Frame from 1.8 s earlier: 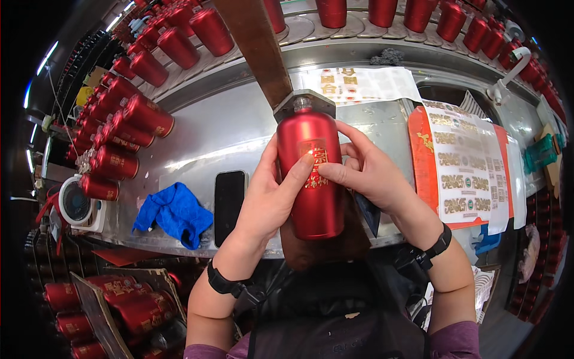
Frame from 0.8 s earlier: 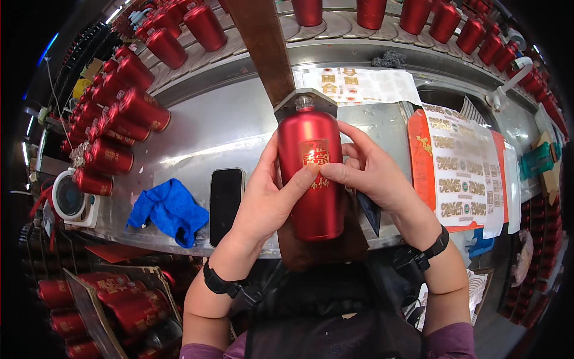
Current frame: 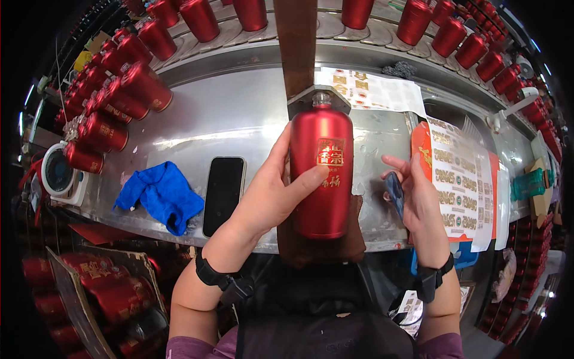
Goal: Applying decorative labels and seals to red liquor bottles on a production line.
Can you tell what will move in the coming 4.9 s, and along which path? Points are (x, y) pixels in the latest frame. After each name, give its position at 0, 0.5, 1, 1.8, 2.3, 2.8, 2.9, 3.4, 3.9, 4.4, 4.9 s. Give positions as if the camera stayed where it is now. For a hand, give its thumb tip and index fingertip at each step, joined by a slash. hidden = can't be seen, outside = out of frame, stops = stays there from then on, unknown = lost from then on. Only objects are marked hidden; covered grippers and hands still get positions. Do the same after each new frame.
dark blue squeegee: (395, 195) (350, 221) (351, 215) (350, 217) (349, 216) (350, 216) (350, 218) (360, 149) (334, 108) (381, 86) (410, 75)
left hand: (322, 162)/(306, 124) (333, 171)/(308, 122) unknown
right hand: (412, 154)/(383, 156) (354, 219)/(353, 192) (354, 212)/(355, 189) (352, 211)/(354, 191) (351, 212)/(353, 191) (352, 211)/(354, 191) (354, 211)/(356, 190) (368, 135)/(362, 121) (331, 135)/(322, 118) (351, 198)/(340, 186) (411, 72)/(409, 62)

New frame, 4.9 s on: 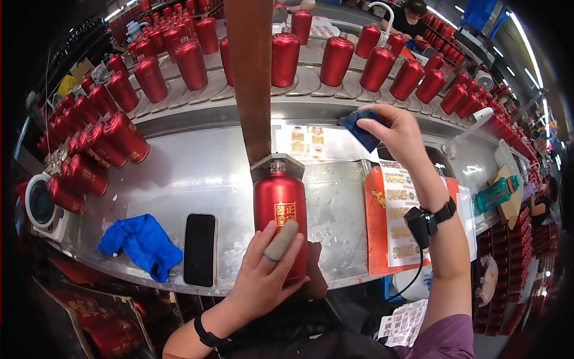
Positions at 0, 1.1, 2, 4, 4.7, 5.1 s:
red liquor bottle: (281, 220) (292, 226) (289, 222) stops
dark blue squeegee: (362, 128) (363, 139) (365, 248) (324, 215) (332, 234) (329, 236)
large gold character decal: hidden (350, 133) (311, 274) (291, 219) stops
left hand: (305, 279)/(294, 231) (290, 280)/(260, 223) (302, 269)/(259, 202) (297, 236)/(260, 188) (282, 210)/(262, 179) (281, 207)/(263, 178)
right hand: (363, 125)/(362, 116) (343, 132)/(347, 128) (336, 260)/(317, 261) (289, 193)/(290, 187) (296, 208)/(304, 171) (291, 211)/(300, 173)

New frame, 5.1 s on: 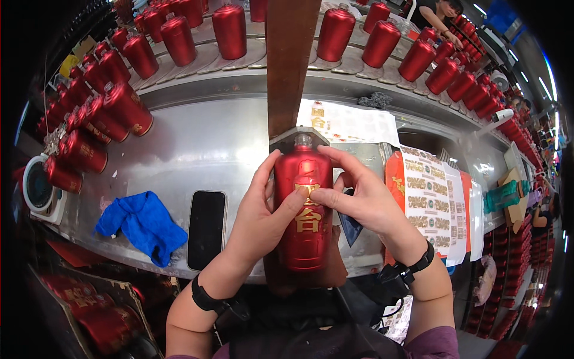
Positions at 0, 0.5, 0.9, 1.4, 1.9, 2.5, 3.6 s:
left hand: (302, 191)/(279, 157) (301, 169)/(293, 151) (303, 166)/(296, 150) (296, 170)/(293, 152) (296, 177)/(294, 158) (299, 176)/(297, 156) (301, 174)/(301, 154)
right hand: (313, 196)/(320, 154) (312, 187)/(319, 151) (310, 186)/(316, 154) (305, 181)/(311, 156) (310, 188)/(312, 165) (312, 186)/(312, 158) (311, 181)/(312, 156)

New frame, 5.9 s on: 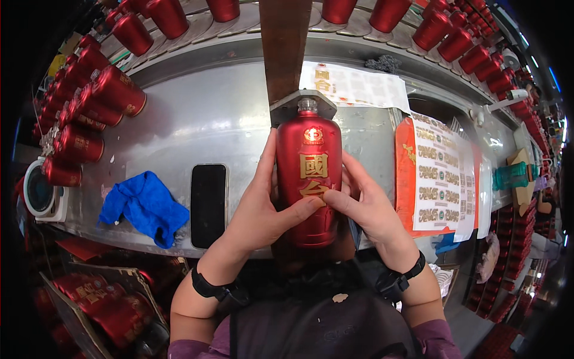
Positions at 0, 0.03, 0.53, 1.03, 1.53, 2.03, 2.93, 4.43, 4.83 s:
dark blue squeegee: (353, 232) (354, 231) (339, 146) (359, 90) (362, 153) (312, 237) (355, 105) (355, 154) (384, 142)
large gold character decal: (313, 167) (314, 166) (322, 174) (327, 171) (320, 164) (331, 165) (333, 170) (327, 172) (317, 164)
left hand: (320, 201)/(276, 133) (319, 201)/(276, 134) (323, 227)/(272, 135) (326, 229)/(272, 135) (323, 248)/(272, 144) (330, 247)/(275, 148) (334, 252)/(280, 151) (329, 250)/(278, 151) (323, 247)/(274, 149)
right hand: (324, 195)/(332, 146) (325, 195)/(332, 147) (345, 145)/(340, 120) (346, 121)/(338, 102) (357, 169)/(356, 152) (340, 235)/(323, 221) (345, 130)/(338, 108) (357, 184)/(349, 166) (365, 171)/(363, 153)

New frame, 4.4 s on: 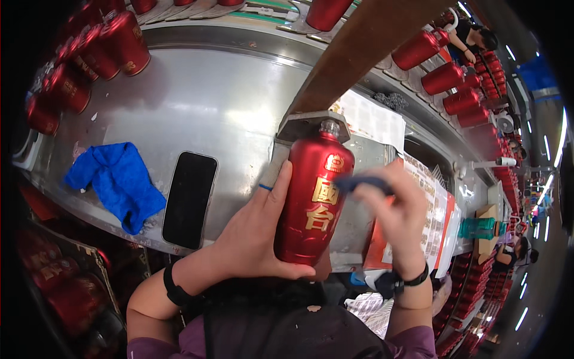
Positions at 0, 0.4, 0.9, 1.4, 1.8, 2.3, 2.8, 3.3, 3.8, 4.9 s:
dark blue squeegee: (361, 185) (388, 180) (428, 206) hidden hidden hidden hidden (355, 280) (351, 276) (349, 271)
large gold character decal: (326, 193) (315, 182) (288, 172) (282, 170) (288, 166) (328, 189) stops
gold band decal with green seal: hidden hidden (411, 253) (412, 257) (410, 262) (370, 291) (325, 315) (320, 254) (313, 248) (312, 245)
left hand: (308, 268)/(286, 161) (302, 264)/(282, 157) (285, 250)/(309, 209) (284, 249)/(292, 180) (277, 257)/(274, 206) (320, 299)/(334, 262) (296, 303)/(304, 294) (274, 238)/(273, 233) (268, 227)/(269, 224) (265, 222)/(268, 218)
right hand: (355, 213)/(353, 195) (363, 202)/(366, 186) (435, 201)/(430, 194) (373, 271)/(389, 255) (384, 276)/(392, 265) (319, 308)/(314, 299) (318, 304)/(317, 269) (330, 249)/(332, 248) (332, 239)/(334, 241) (331, 234)/(331, 234)

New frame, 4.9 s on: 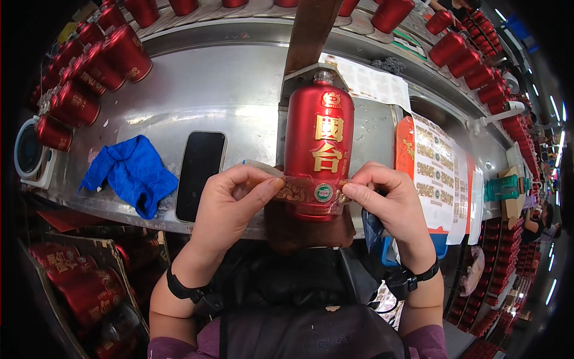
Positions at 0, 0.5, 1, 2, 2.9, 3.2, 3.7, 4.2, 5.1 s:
dark blue squeegee: (372, 229) (371, 228) (369, 225) (363, 228) (361, 227) (355, 230) (348, 232) (352, 224) (344, 197)
large gold character decal: (329, 133) (329, 133) (329, 133) (330, 132) (327, 132) (319, 131) (312, 134) (303, 139) (300, 135)
gold band decal with green seal: (323, 192) (322, 192) (322, 191) (324, 192) (320, 192) (310, 190) (323, 185) (317, 187) (307, 186)
left hand: (274, 185)/(277, 181) (277, 182)/(280, 180) (276, 180)/(280, 176) (309, 186)/(295, 144) (317, 190)/(281, 132) (311, 221)/(276, 124) (305, 185)/(283, 127) (297, 185)/(283, 135) (302, 214)/(277, 123)
right hand: (346, 189)/(347, 192) (345, 189)/(346, 192) (343, 187)/(349, 192) (335, 196)/(343, 147) (337, 186)/(334, 150) (332, 189)/(329, 157) (331, 193)/(331, 148) (344, 176)/(333, 155) (366, 186)/(364, 170)

